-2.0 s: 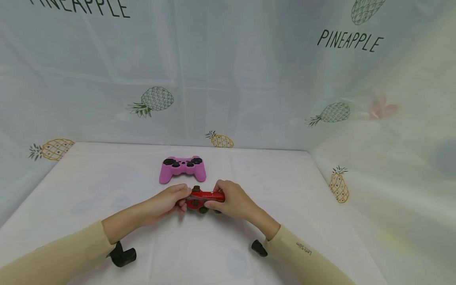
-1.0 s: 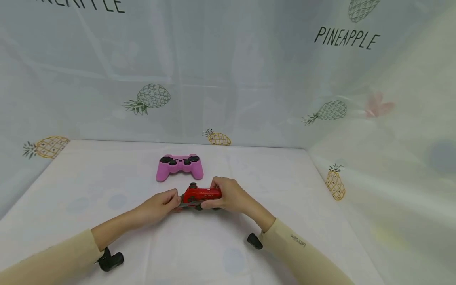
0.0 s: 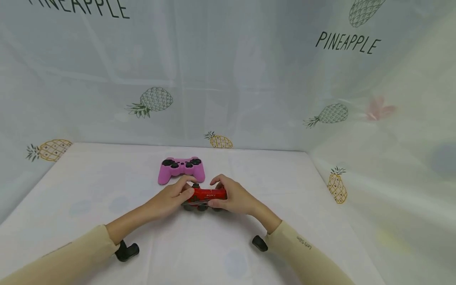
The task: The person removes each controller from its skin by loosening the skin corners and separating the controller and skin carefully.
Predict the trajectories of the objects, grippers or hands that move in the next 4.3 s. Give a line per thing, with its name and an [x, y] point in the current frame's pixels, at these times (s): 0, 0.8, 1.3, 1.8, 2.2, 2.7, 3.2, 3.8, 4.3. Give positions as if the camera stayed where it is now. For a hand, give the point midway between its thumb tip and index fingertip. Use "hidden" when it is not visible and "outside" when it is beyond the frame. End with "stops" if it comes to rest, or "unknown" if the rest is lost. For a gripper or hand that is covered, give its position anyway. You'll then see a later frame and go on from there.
translucent gray silicone controller skin: [202, 204] [210, 199] [209, 196] [208, 197] [208, 197] [207, 197] [208, 196] [205, 195] [202, 195]
left hand: [195, 188] [197, 185] [200, 194] stops
right hand: [210, 196] [227, 197] [220, 196] [221, 197] [222, 199] [223, 204] [222, 201] [211, 197] [208, 196]

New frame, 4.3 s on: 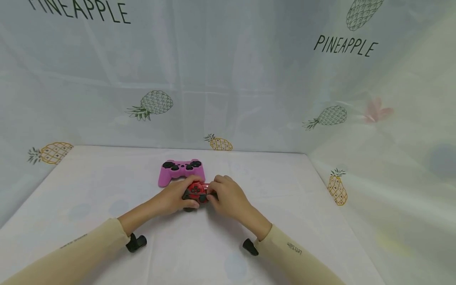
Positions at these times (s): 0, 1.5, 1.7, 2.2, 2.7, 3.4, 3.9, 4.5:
red game controller: [204, 191] [205, 190] [205, 190] [209, 191] [212, 189] [211, 178] stops
translucent gray silicone controller skin: [202, 197] [202, 197] [202, 197] [209, 197] [212, 195] [211, 185] stops
left hand: [200, 195] [200, 194] [200, 195] [200, 195] [201, 190] [191, 184] [190, 190] [188, 189]
right hand: [208, 198] [207, 209] [208, 208] [224, 196] [229, 196] [229, 187] [229, 192] [231, 190]

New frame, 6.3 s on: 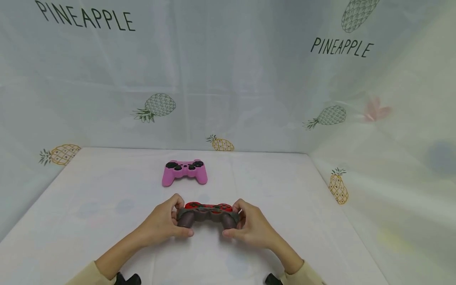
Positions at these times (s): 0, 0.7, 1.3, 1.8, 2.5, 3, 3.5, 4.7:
red game controller: [209, 208] [209, 203] [211, 202] [212, 200] [213, 198] [213, 195] [216, 196] [216, 192]
translucent gray silicone controller skin: [208, 215] [209, 209] [210, 208] [212, 207] [212, 205] [212, 203] [215, 203] [216, 203]
left hand: [186, 227] [189, 218] [189, 219] [190, 217] [192, 215] [193, 212] [195, 215] [195, 209]
right hand: [229, 228] [229, 222] [231, 220] [231, 218] [232, 216] [232, 213] [236, 215] [237, 211]

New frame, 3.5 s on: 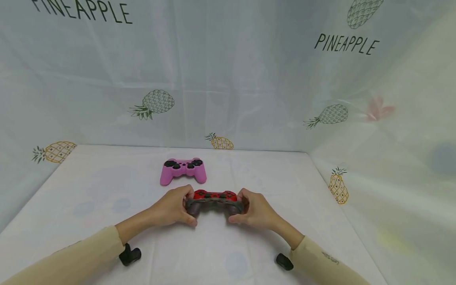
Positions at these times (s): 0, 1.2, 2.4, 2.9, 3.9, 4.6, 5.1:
red game controller: [215, 196] [215, 192] [215, 188] [214, 188] [215, 184] [216, 186] [217, 189]
translucent gray silicone controller skin: [214, 203] [215, 203] [215, 195] [215, 195] [215, 193] [216, 193] [217, 198]
left hand: [194, 216] [194, 209] [195, 198] [195, 201] [198, 196] [197, 199] [197, 206]
right hand: [236, 215] [237, 211] [235, 203] [235, 203] [234, 196] [236, 199] [237, 205]

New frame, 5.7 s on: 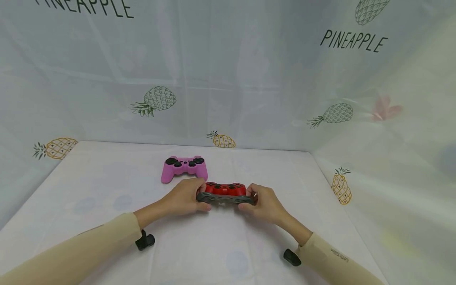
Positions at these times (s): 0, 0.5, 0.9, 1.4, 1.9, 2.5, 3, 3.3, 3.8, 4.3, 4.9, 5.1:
red game controller: [225, 189] [228, 188] [228, 187] [229, 186] [228, 187] [228, 187] [232, 186] [235, 184] [236, 176] [240, 173] stops
translucent gray silicone controller skin: [225, 199] [228, 198] [228, 196] [229, 195] [228, 195] [228, 197] [231, 197] [235, 197] [243, 193] [244, 193] [243, 189] [244, 186]
left hand: [205, 205] [209, 203] [210, 199] [210, 197] [210, 197] [209, 200] [212, 200] [216, 199] [232, 200] [234, 201] [233, 194] [233, 191]
right hand: [245, 207] [248, 206] [248, 205] [249, 203] [248, 203] [248, 205] [250, 205] [254, 204] [258, 194] [262, 192] [263, 188] [262, 186]

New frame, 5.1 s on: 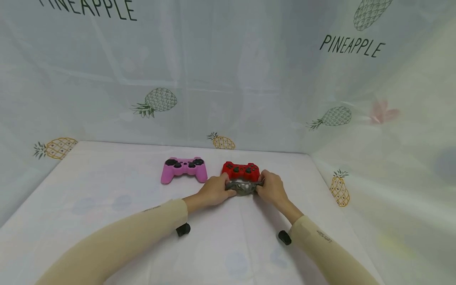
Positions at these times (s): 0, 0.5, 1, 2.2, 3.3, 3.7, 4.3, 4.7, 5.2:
translucent gray silicone controller skin: [243, 188] [242, 186] [232, 200] [224, 195] [222, 191] [219, 187] [221, 183] stops
left hand: [232, 192] [230, 189] [213, 203] [217, 200] [204, 192] [203, 191] [202, 189] stops
right hand: [262, 187] [258, 190] [250, 204] [234, 202] [246, 197] [243, 192] [246, 191] [245, 189] [247, 186]

